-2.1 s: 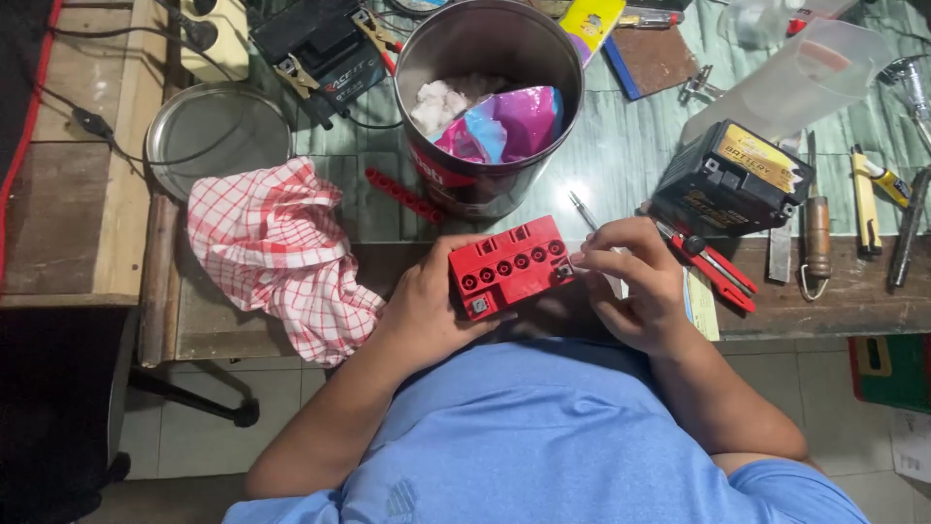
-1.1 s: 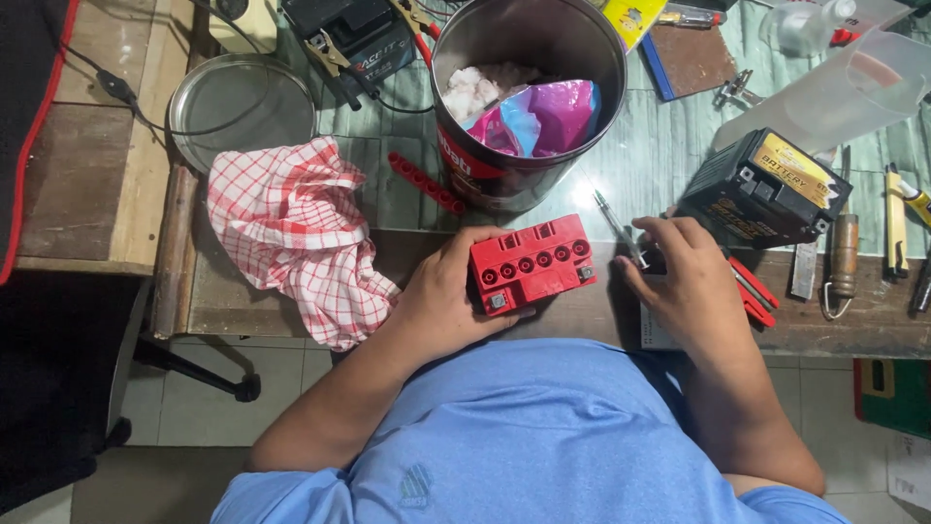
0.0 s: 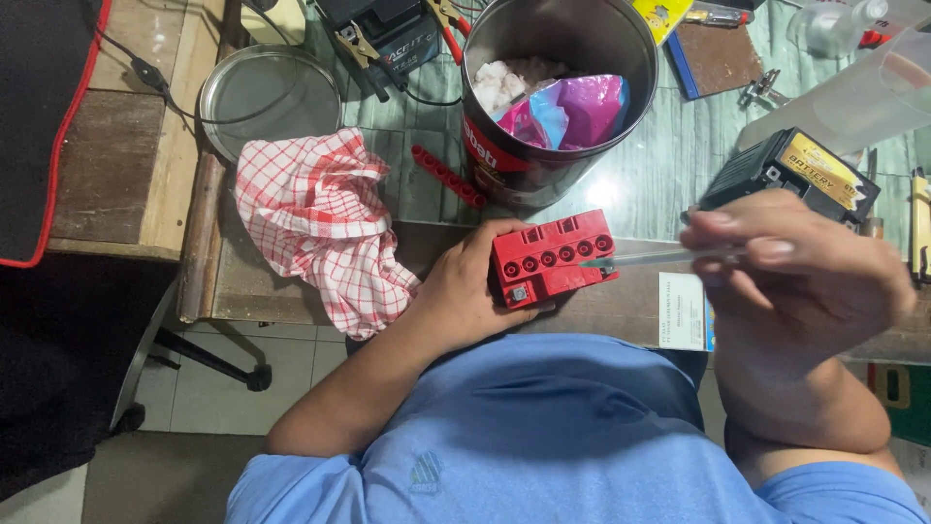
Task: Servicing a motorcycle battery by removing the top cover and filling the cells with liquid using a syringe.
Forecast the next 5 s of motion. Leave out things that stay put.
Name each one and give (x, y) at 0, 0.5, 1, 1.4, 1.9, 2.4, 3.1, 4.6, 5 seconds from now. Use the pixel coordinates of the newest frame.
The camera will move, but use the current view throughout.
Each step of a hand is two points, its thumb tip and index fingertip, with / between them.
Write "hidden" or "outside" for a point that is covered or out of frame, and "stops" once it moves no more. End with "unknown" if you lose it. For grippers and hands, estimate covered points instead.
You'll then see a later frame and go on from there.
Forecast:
red-topped motorcycle battery: (554, 259) (528, 264) (538, 282) stops
thin syringe with green needle hub: (662, 258) (551, 256) (516, 263) (518, 264) (520, 264) (521, 265) (527, 258) (517, 260) (516, 257)
left hand: (544, 313)/(521, 228) (551, 310)/(523, 228) (528, 309)/(506, 207) (475, 268)/(508, 227) (527, 279)/(509, 261) (525, 274)/(511, 264) (519, 275)/(515, 264) (530, 285)/(510, 262) (531, 287)/(509, 261)
right hand: (708, 257)/(763, 254) (567, 262)/(575, 242) (547, 262)/(518, 244) (561, 279)/(522, 261) (559, 259)/(510, 257) (539, 272)/(495, 243) (547, 251)/(563, 206) (539, 288)/(499, 216) (529, 271)/(500, 219)

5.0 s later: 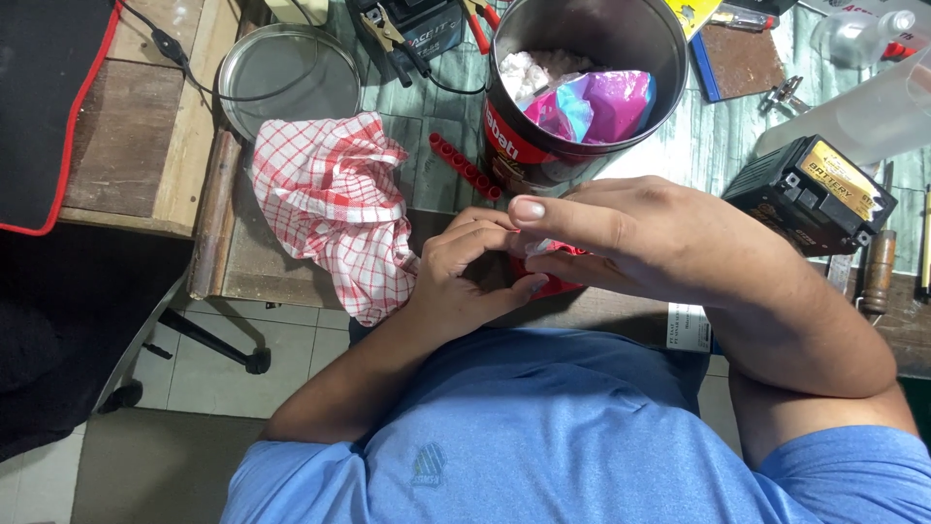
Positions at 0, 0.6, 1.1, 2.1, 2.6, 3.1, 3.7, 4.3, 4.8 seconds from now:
left hand: (545, 279)/(525, 253) (548, 287)/(520, 220) (548, 286)/(523, 222) (547, 283)/(516, 219) (547, 285)/(516, 220) (547, 285)/(522, 220) (544, 292)/(519, 215) (504, 261)/(520, 237) (485, 241)/(511, 217)
right hand: (547, 263)/(526, 207) (558, 266)/(525, 243) (569, 257)/(539, 213) (536, 269)/(498, 237) (540, 269)/(502, 243) (551, 270)/(511, 258) (540, 265)/(506, 233) (540, 263)/(522, 250) (549, 258)/(528, 244)

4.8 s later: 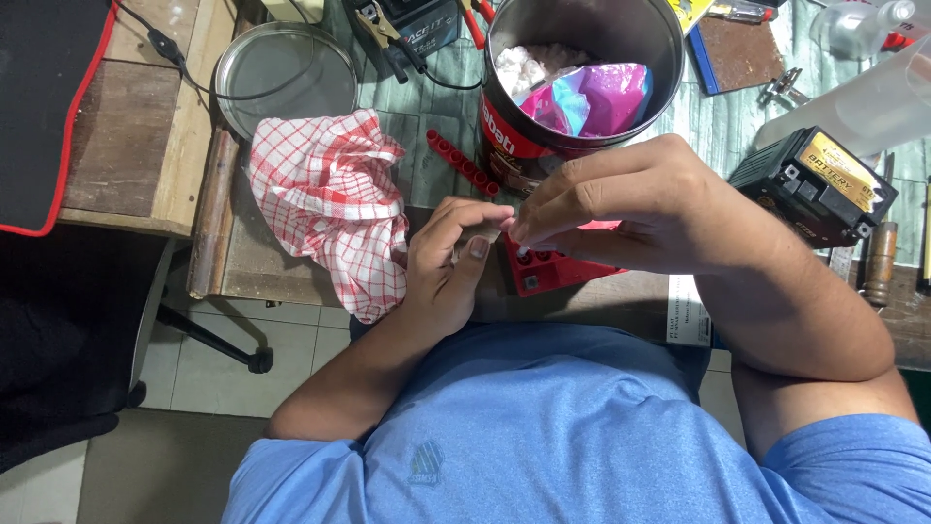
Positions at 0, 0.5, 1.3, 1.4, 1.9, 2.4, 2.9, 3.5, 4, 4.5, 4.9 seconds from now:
thin syringe with green needle hub: (522, 250) (525, 251) (528, 253) (529, 252) (530, 245) (536, 238) (542, 233) (541, 227) (539, 230) (540, 236) (806, 85)
left hand: (482, 237)/(508, 213) (485, 238)/(508, 218) (523, 257)/(517, 244) (522, 259)/(518, 244) (526, 260)/(521, 244) (526, 260)/(522, 248) (530, 263)/(522, 243) (525, 265)/(519, 241) (515, 260)/(517, 238) (515, 262)/(514, 239) (496, 251)/(496, 211)
right hand: (545, 252)/(524, 238) (543, 259)/(523, 242) (544, 254)/(524, 236) (542, 256)/(524, 235) (543, 254)/(535, 220) (566, 237)/(582, 208) (550, 258)/(548, 172) (544, 249)/(509, 182) (548, 248)/(510, 188) (537, 266)/(514, 191) (682, 128)/(717, 132)

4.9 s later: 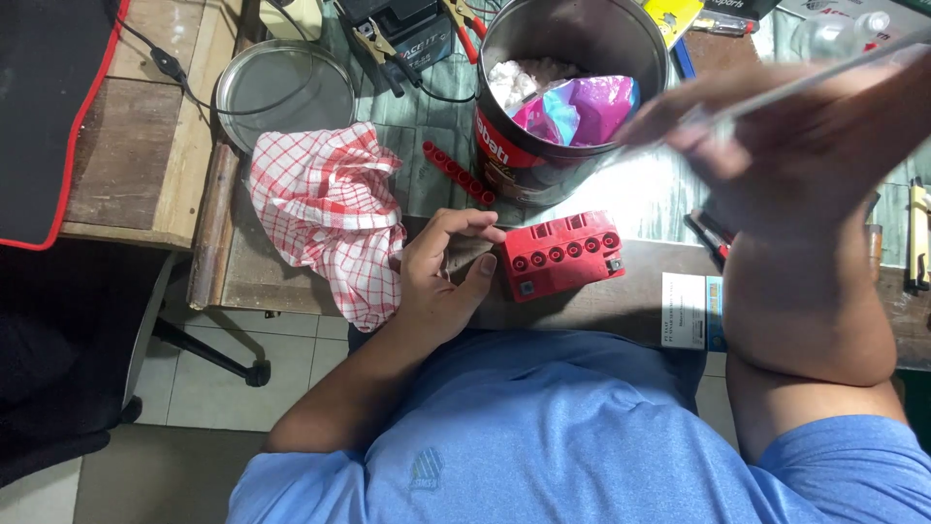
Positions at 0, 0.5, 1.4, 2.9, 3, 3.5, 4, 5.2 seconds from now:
thin syringe with green needle hub: (778, 93) (765, 128) (747, 175) (621, 190) stops
red battery cell cap strip: (458, 173) (458, 173) (462, 168) (619, 243) (618, 242) (585, 242) (582, 244) (571, 253)
left hand: (491, 256)/(491, 218) (492, 252)/(494, 219) (445, 213)/(461, 194) (591, 276)/(607, 264) (586, 272)/(599, 259) (535, 280)/(548, 268) (530, 279)/(545, 263) (525, 254)/(535, 203)

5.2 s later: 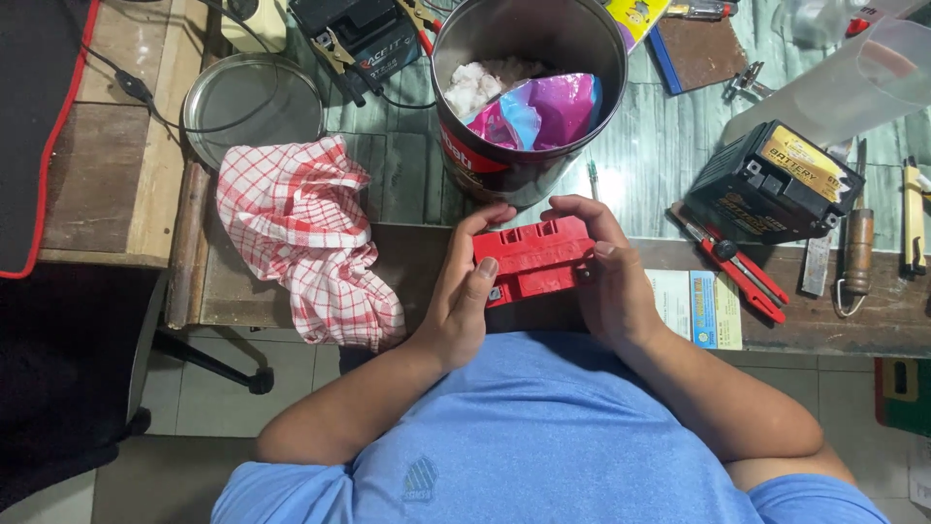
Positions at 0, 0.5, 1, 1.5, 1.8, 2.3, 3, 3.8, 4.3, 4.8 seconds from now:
left hand: (489, 262)/(502, 207) (485, 256)/(505, 210) (488, 258)/(498, 206) (491, 257)/(502, 220) (489, 256)/(498, 221) (492, 256)/(493, 223) (503, 256)/(500, 211) (516, 266)/(518, 214) (514, 264)/(514, 217) (490, 281)/(490, 224)
right hand: (597, 251)/(561, 200) (584, 263)/(563, 220) (583, 261)/(562, 218) (582, 261)/(564, 223) (580, 260)/(567, 223) (578, 262)/(572, 224) (561, 265)/(554, 219) (554, 262)/(549, 223) (552, 263)/(553, 221) (563, 282)/(570, 212)

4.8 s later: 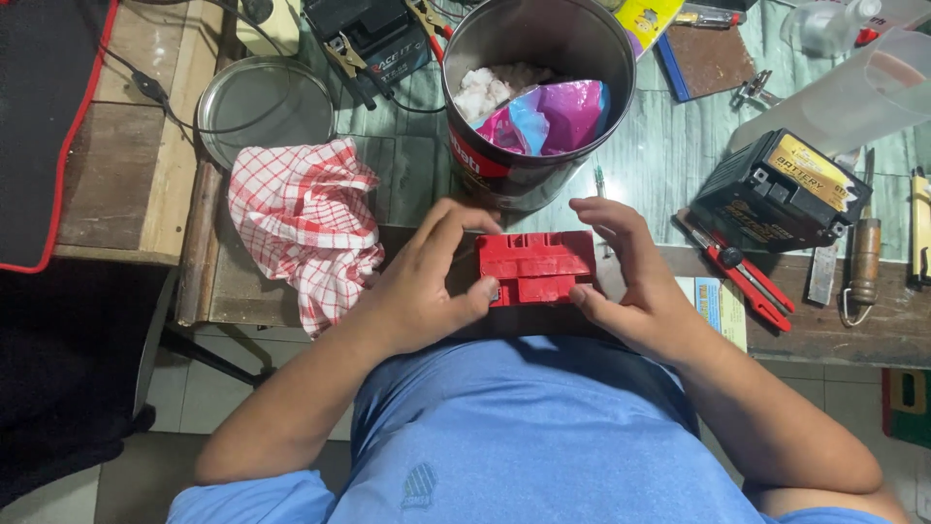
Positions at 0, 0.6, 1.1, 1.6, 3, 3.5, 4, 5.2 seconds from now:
red-topped motorcycle battery: (537, 268) (535, 268) (536, 267) (537, 269) (540, 294) (541, 301) stops
red battery cell cap strip: (537, 266) (537, 265) (539, 266) (538, 266) (539, 305) (541, 314) stops
left hand: (497, 285)/(498, 229) (513, 312)/(539, 263) (512, 312)/(539, 264) (511, 310)/(538, 262) (520, 327)/(514, 254) (519, 339)/(516, 232) (517, 339)/(517, 227) (508, 330)/(522, 231)
right hand: (569, 287)/(578, 218) (572, 307)/(549, 264) (575, 306)/(549, 265) (575, 304)/(549, 267) (564, 313)/(560, 230) (567, 328)/(555, 257) (565, 333)/(545, 255) (588, 325)/(559, 237)

